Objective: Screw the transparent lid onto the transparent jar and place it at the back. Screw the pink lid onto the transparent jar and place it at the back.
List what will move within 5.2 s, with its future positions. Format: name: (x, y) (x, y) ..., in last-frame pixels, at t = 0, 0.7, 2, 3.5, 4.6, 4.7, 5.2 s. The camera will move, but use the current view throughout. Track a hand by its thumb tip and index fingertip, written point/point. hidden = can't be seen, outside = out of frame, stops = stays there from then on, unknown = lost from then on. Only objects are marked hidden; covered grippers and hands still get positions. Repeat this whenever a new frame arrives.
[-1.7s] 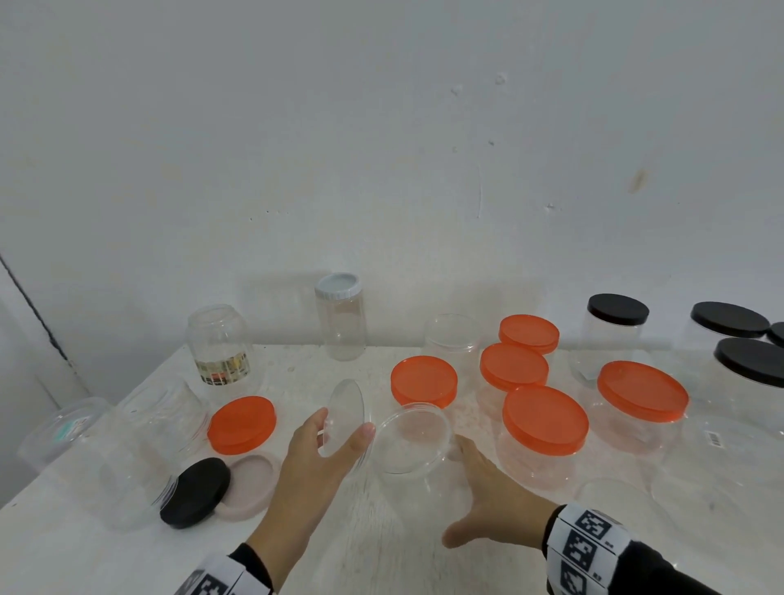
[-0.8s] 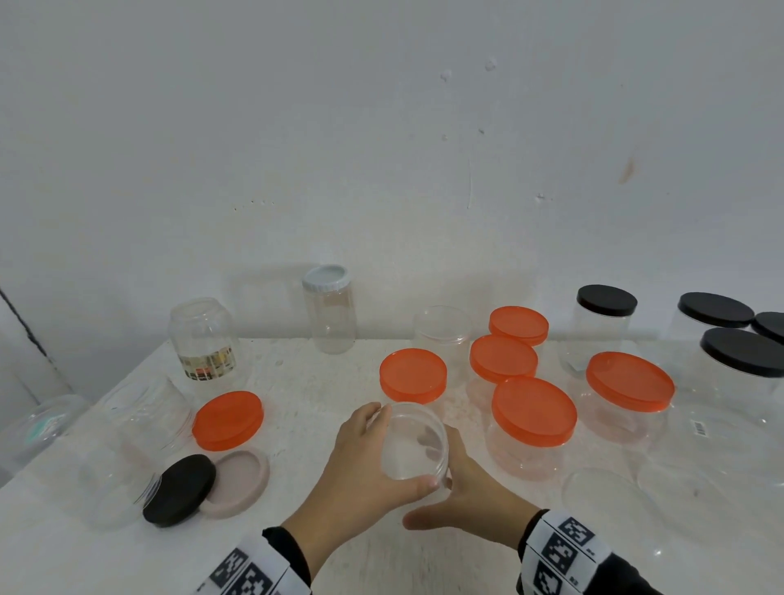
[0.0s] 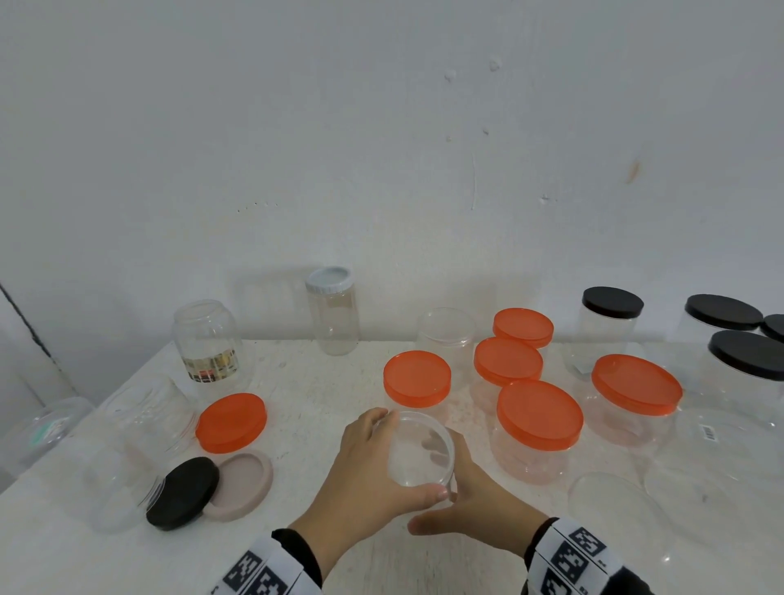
small transparent lid: (416, 451) (393, 454) (379, 457) (382, 449) (396, 403) (396, 379) (397, 364)
short transparent jar: (418, 482) (398, 483) (387, 485) (389, 480) (392, 421) (391, 393) (393, 376)
left hand: (448, 488)/(407, 405) (419, 519)/(393, 416) (421, 526)/(390, 436) (425, 517)/(390, 433) (345, 319)/(331, 293) (343, 294)/(325, 270) (310, 295)/(287, 266)
right hand: (403, 526)/(422, 425) (412, 500)/(385, 403) (398, 501)/(360, 422) (373, 487)/(365, 415) (357, 514)/(368, 455) (355, 461)/(365, 448) (362, 426)/(363, 444)

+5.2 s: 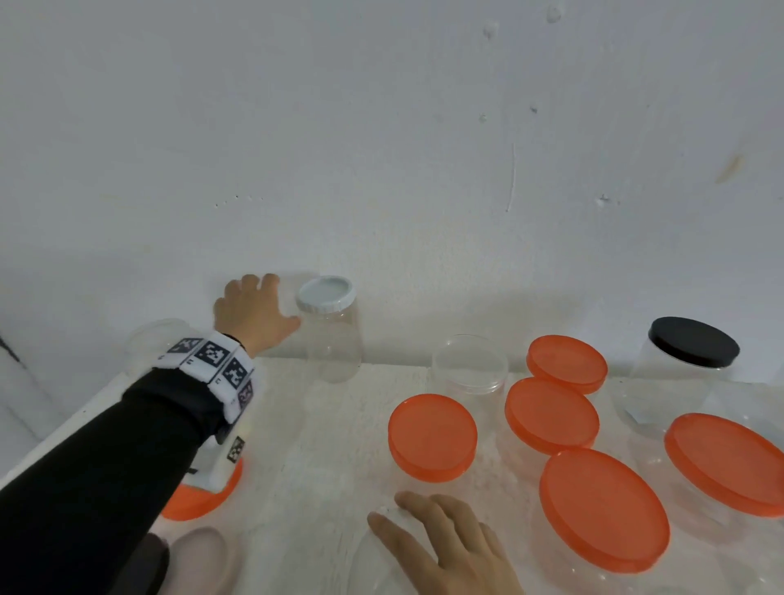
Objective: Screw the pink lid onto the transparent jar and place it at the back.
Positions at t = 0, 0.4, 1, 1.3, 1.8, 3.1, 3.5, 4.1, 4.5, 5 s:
small transparent lid: (410, 552) (406, 561) (326, 445) (356, 383) (358, 386) (356, 378) stops
short transparent jar: (402, 574) outside (308, 480) (340, 416) (342, 425) (348, 418) stops
transparent jar with colorful label: (159, 350) (175, 388) (163, 338) (117, 311) (76, 383) (56, 502) (115, 509) (302, 515) (365, 532) (368, 532)
pink lid: (200, 563) (200, 563) (200, 563) (200, 563) (200, 563) (216, 568) (286, 565) (415, 496) (458, 472) (424, 472)
left hand: (299, 316)/(272, 278) (214, 360)/(188, 319) (185, 337)/(154, 274) (114, 319)/(36, 238) outside outside/(25, 529) (60, 590)/(150, 528) (292, 594)/(265, 505) outside/(326, 508) outside/(327, 501)
right hand: (350, 562)/(355, 557) outside/(378, 576) (289, 512)/(303, 386) (318, 431)/(344, 352) (326, 420)/(347, 374) outside/(230, 530) outside/(288, 521) (382, 540)/(382, 444) (435, 520)/(438, 416) (420, 537)/(381, 422)

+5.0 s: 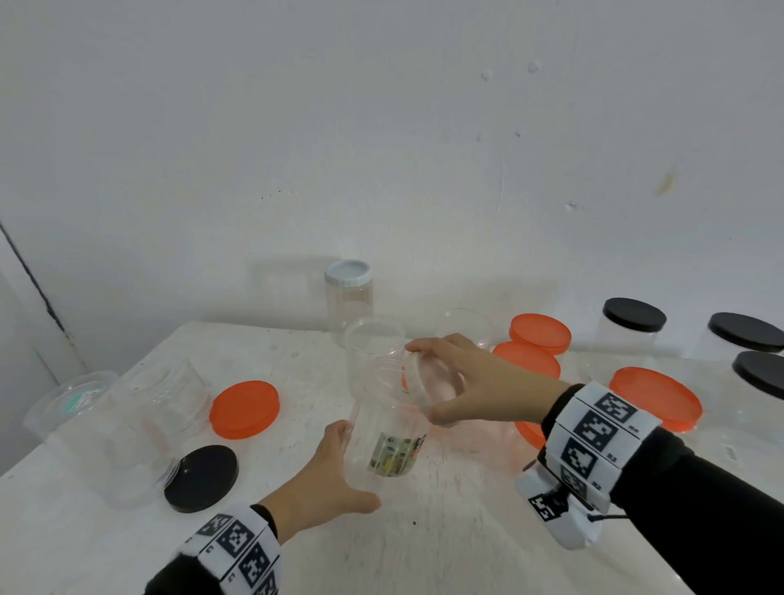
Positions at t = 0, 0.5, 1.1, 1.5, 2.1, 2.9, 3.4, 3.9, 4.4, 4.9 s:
transparent jar with colorful label: (388, 429) (367, 439) (386, 455) (385, 455) (387, 453) (389, 457) (390, 456) (389, 456) (389, 459) (357, 411)
pink lid: (431, 383) (364, 396) (381, 414) (380, 416) (382, 412) (386, 415) (387, 416) (386, 416) (386, 419) (356, 374)
left hand: (385, 496)/(354, 418) (389, 481)/(348, 396) (409, 493)/(382, 396) (404, 501)/(378, 402) (404, 496)/(375, 398) (407, 498)/(383, 403) (407, 497)/(379, 403) (406, 499)/(380, 407) (404, 504)/(380, 404) (382, 454)/(361, 382)
right hand: (429, 413)/(403, 343) (365, 429)/(328, 360) (376, 446)/(338, 374) (386, 451)/(335, 385) (385, 455)/(334, 395) (360, 452)/(355, 381) (369, 447)/(348, 381) (378, 454)/(342, 385) (357, 452)/(357, 377) (483, 439)/(476, 376)

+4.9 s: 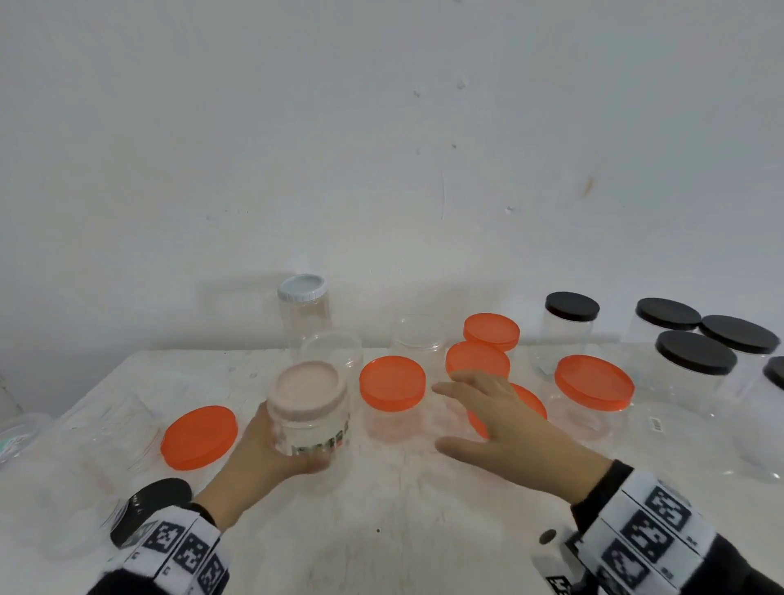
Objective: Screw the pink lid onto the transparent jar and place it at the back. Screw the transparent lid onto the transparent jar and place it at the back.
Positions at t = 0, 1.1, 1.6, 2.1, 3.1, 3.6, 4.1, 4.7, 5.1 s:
transparent jar with colorful label: (311, 424) (262, 391) stops
pink lid: (306, 388) (251, 348) stops
wide transparent jar: (649, 445) (649, 445) (710, 482) (707, 485) (396, 465) (398, 457) (408, 474) (397, 483) (392, 488)
wide transparent lid: hidden (587, 510) (583, 510) (578, 517) (318, 427) (344, 402) (402, 447) (395, 449) (390, 455)
left hand: (339, 465)/(314, 395) (426, 450)/(382, 418) (607, 539)/(564, 458) (618, 571)/(568, 472) (337, 417)/(318, 394) (366, 419)/(333, 368) (429, 482)/(389, 391) (397, 515)/(351, 407) (400, 512)/(383, 432)
right hand: (433, 438)/(424, 378) (627, 455)/(650, 396) (684, 499)/(695, 406) (717, 497)/(738, 436) (421, 480)/(421, 475) (395, 504)/(419, 436) (397, 517)/(412, 432) (400, 504)/(399, 388) (404, 501)/(352, 421)

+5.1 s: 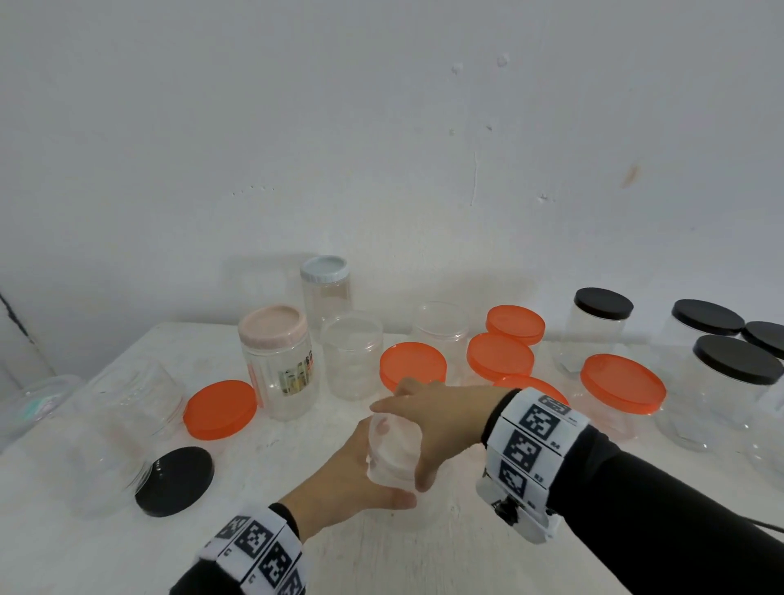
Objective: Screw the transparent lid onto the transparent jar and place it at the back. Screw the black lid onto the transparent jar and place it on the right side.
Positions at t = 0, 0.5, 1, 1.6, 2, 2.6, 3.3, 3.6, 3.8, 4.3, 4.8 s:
wide transparent jar: (409, 475) (409, 473) (411, 473) (410, 474) (411, 476) (428, 465) (451, 439) stops
wide transparent lid: (409, 442) (410, 437) (412, 436) (412, 438) (411, 440) (429, 429) (458, 409) stops
tall transparent jar with teal sticker: (71, 445) (71, 445) (71, 445) (71, 445) (71, 445) (71, 445) (87, 441) (87, 444) (52, 438) (72, 440) (146, 423)
black lid: (174, 481) (174, 481) (174, 481) (174, 481) (174, 481) (174, 481) (174, 481) (174, 481) (175, 480) (174, 483) (247, 475)
left hand: (416, 499)/(403, 418) (421, 500)/(400, 414) (420, 500)/(401, 415) (421, 499)/(400, 413) (421, 502)/(395, 412) (348, 450)/(340, 392) (98, 408)/(59, 381) (86, 416)/(37, 371) (40, 411)/outside outside (69, 421)/(55, 403)
right hand: (422, 489)/(371, 405) (386, 485)/(385, 392) (393, 472)/(409, 403) (391, 482)/(389, 401) (389, 482)/(369, 409) (392, 458)/(396, 395) (350, 434)/(346, 383) (226, 482)/(232, 423) (174, 502)/(192, 449) (162, 511)/(181, 453) (222, 511)/(227, 438)

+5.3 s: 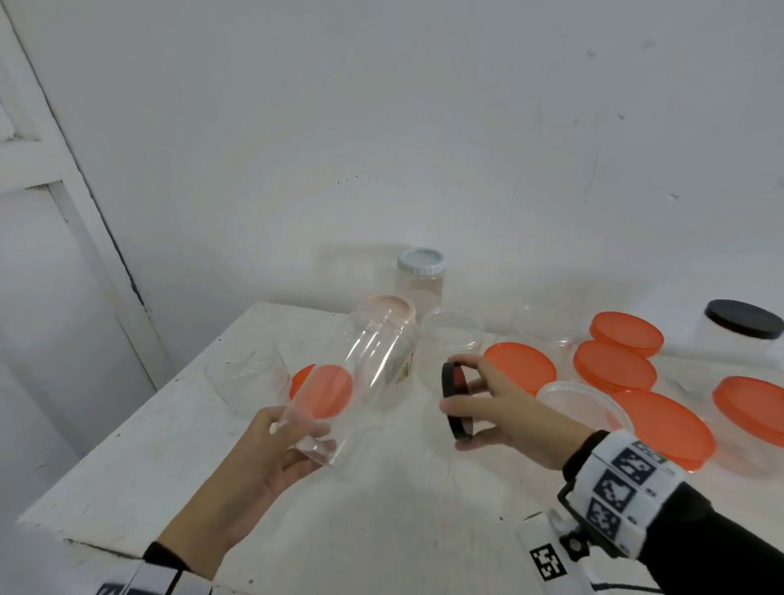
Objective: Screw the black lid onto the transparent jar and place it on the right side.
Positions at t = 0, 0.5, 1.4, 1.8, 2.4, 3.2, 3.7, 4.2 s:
tall transparent jar with teal sticker: (350, 384) (438, 429) (461, 468) stops
black lid: (457, 400) (514, 368) (463, 413) (456, 415) (457, 417) (458, 416) stops
left hand: (320, 427)/(308, 414) (435, 496)/(413, 421) (490, 473)/(453, 390) (488, 475)/(450, 394) (488, 477)/(456, 390) (487, 476)/(454, 397) stops
right hand: (438, 409)/(442, 365) (498, 385)/(492, 317) (462, 447)/(418, 368) (460, 447)/(407, 379) (465, 452)/(407, 391) (466, 454)/(412, 386) (453, 454)/(415, 383) (438, 451)/(430, 389)

